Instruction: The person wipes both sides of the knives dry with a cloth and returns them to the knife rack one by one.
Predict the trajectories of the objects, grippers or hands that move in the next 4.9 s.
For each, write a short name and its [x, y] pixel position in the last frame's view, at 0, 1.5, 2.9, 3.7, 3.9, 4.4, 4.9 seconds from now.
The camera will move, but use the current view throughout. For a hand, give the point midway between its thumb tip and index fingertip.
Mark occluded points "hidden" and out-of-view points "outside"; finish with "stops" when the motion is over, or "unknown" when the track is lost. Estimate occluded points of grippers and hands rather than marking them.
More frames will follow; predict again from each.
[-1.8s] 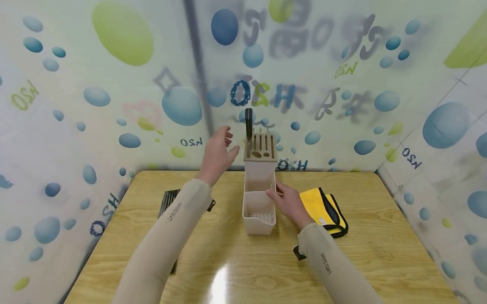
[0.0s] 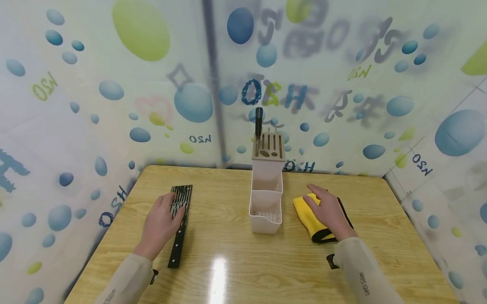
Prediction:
cleaver with patterned blade and black handle: [183, 215] [183, 215] [184, 215] [182, 215] [183, 214] [189, 209] [196, 205]
yellow cloth with black trim: [317, 217] [317, 217] [326, 214] [325, 214] [325, 214] [327, 210] [326, 207]
left hand: [173, 200] [175, 220] [176, 235] [177, 239] [176, 238] [172, 231] [179, 227]
right hand: [302, 191] [312, 208] [305, 219] [307, 219] [309, 220] [314, 214] [322, 211]

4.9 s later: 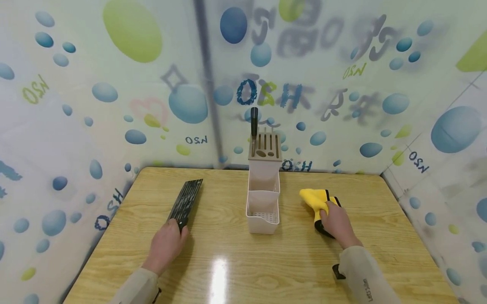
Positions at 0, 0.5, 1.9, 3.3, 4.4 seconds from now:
cleaver with patterned blade and black handle: [183, 210] [192, 201] [221, 182] [250, 176] [260, 174]
yellow cloth with black trim: [321, 208] [321, 203] [316, 194] [313, 183] [307, 176]
left hand: [175, 229] [185, 223] [210, 213] [235, 209] [247, 205]
right hand: [319, 210] [323, 205] [323, 191] [317, 183] [311, 176]

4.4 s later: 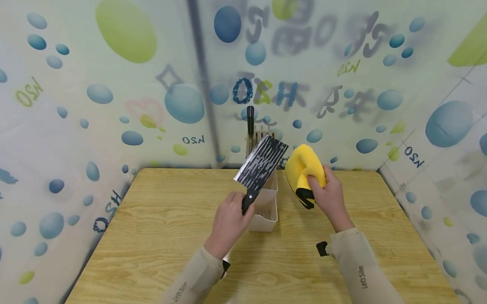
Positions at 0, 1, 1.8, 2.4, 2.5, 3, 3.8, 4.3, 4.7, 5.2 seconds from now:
yellow cloth with black trim: [304, 173] [303, 164] [290, 154] [282, 156] [281, 156] [283, 158] [275, 165] [269, 170] [264, 176] [262, 180]
right hand: [308, 173] [308, 164] [294, 157] [282, 159] [282, 159] [281, 161] [273, 170] [267, 177] [260, 185] [253, 190]

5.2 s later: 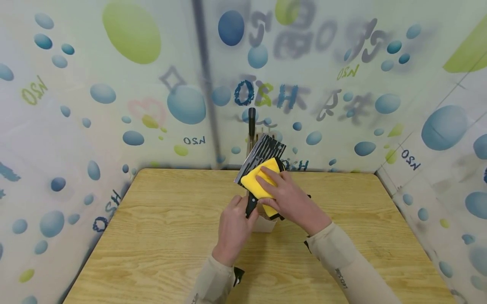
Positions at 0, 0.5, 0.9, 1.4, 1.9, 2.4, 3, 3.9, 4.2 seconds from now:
cleaver with patterned blade and black handle: [258, 172] [258, 172] [260, 175] [261, 176] [266, 177] [268, 178] [267, 177] [264, 181] [263, 180]
yellow cloth with black trim: [263, 181] [264, 178] [267, 177] [266, 177] [266, 177] [265, 175] [263, 174] [269, 163] [269, 161]
right hand: [254, 190] [260, 187] [262, 187] [262, 185] [259, 185] [256, 183] [255, 182] [263, 170] [264, 167]

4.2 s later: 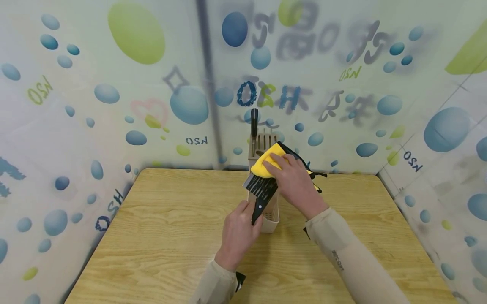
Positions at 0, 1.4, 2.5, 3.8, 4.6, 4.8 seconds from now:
yellow cloth with black trim: [272, 161] [283, 151] [277, 161] [269, 172] stops
right hand: [266, 168] [277, 157] [272, 169] [264, 181] stops

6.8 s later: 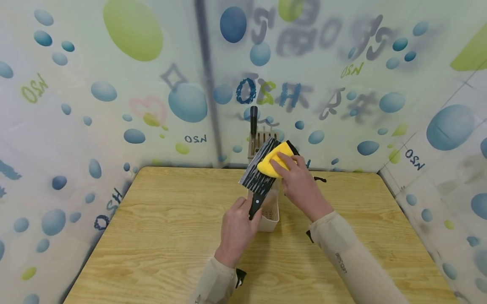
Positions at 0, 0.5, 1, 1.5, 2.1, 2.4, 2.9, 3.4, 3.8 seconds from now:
yellow cloth with black trim: [277, 160] [272, 166] [271, 171] [270, 176] [270, 181] [268, 183] [269, 182] [273, 176] [277, 168]
right hand: [273, 169] [269, 175] [267, 179] [266, 186] [264, 192] [263, 194] [264, 193] [269, 184] [273, 176]

